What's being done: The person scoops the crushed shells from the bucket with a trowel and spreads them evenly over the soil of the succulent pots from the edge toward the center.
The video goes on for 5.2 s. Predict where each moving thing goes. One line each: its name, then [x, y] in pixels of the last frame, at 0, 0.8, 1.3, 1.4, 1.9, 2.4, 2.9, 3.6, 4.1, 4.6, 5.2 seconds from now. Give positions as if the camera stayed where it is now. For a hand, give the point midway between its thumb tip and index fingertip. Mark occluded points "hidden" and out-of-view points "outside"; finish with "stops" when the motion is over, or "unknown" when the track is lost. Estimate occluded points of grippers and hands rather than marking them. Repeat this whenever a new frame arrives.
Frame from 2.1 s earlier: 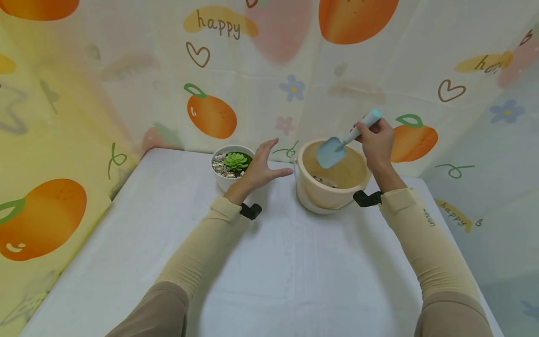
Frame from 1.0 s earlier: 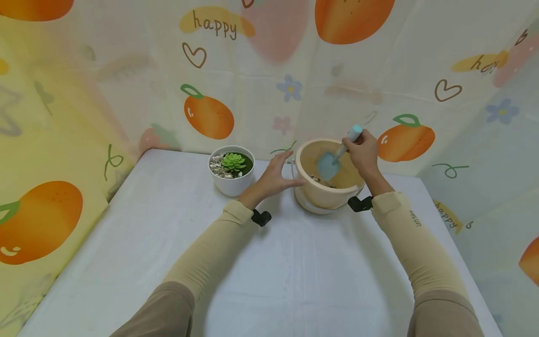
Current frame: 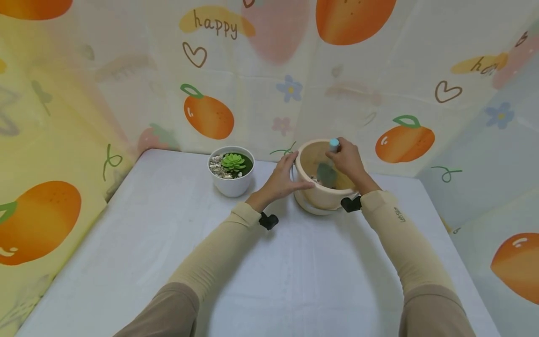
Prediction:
light blue trowel: [329, 162] [320, 165] [320, 165] [321, 164] [323, 166] [326, 166] [326, 166] [331, 166] [336, 161] [344, 155] [348, 154]
right hand: [324, 151] [312, 158] [313, 156] [314, 155] [317, 157] [320, 155] [323, 156] [336, 150] [349, 146] [359, 143] [366, 142]

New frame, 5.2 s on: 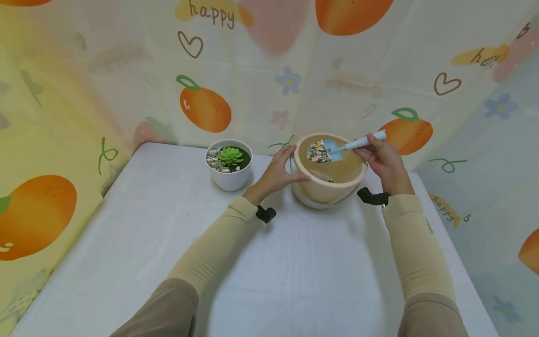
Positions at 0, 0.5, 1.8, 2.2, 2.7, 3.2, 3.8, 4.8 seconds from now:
light blue trowel: [344, 147] [348, 144] [342, 141] [338, 141] [333, 140] [324, 138] [309, 137] [291, 136]
left hand: [297, 161] [294, 161] [283, 157] [276, 154] [267, 153] [256, 154] [240, 151] [218, 151]
right hand: [362, 135] [367, 132] [360, 130] [357, 129] [351, 129] [341, 127] [327, 126] [308, 125]

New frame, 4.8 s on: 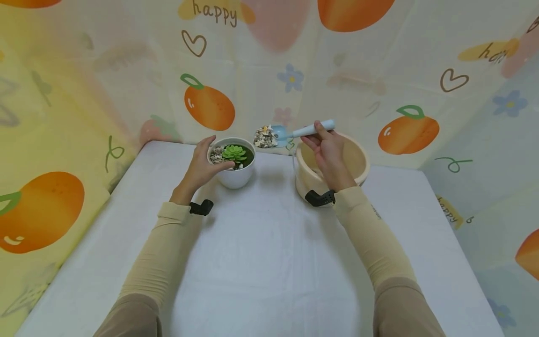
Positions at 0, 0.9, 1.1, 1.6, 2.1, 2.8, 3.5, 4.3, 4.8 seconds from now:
light blue trowel: [294, 134] [270, 136] [263, 138] [259, 140] [256, 141] [253, 141] [251, 144] stops
left hand: [221, 149] [215, 155] [215, 157] [216, 156] [218, 155] [218, 155] [218, 160] [218, 157] [220, 162]
right hand: [311, 123] [286, 125] [280, 126] [272, 129] [269, 130] [265, 130] [262, 134] stops

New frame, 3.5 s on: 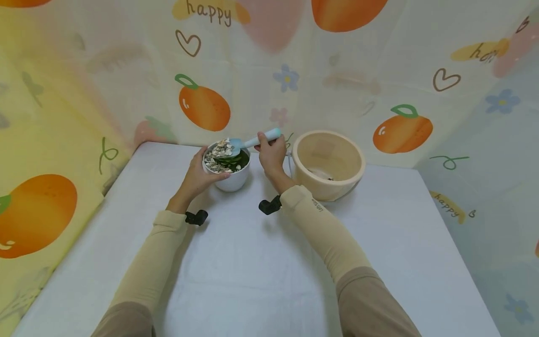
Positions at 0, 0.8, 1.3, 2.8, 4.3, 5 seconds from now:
right hand: [258, 133] [256, 132] [254, 133] [250, 132] [245, 133] [241, 134]

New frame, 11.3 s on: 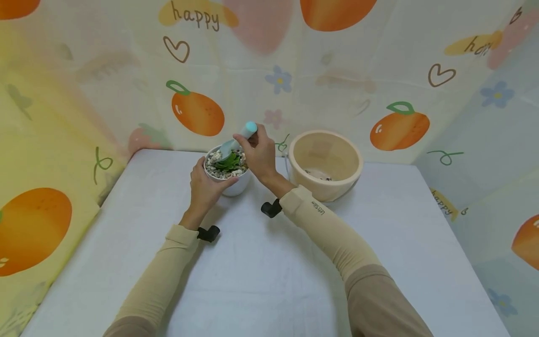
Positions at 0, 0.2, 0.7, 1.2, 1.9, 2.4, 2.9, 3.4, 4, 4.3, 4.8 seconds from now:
light blue trowel: [234, 143] [235, 144] [234, 144] [234, 142] [232, 145] [239, 142] [256, 138] [277, 131] [293, 125] [301, 123] [318, 123]
left hand: [217, 168] [217, 167] [215, 164] [219, 165] [217, 165] [216, 165] [216, 164] [217, 164] [215, 160] [216, 156] [230, 148]
right hand: [235, 133] [236, 134] [235, 134] [235, 133] [234, 134] [241, 130] [264, 120] [289, 116] [309, 109] [315, 107] [331, 105]

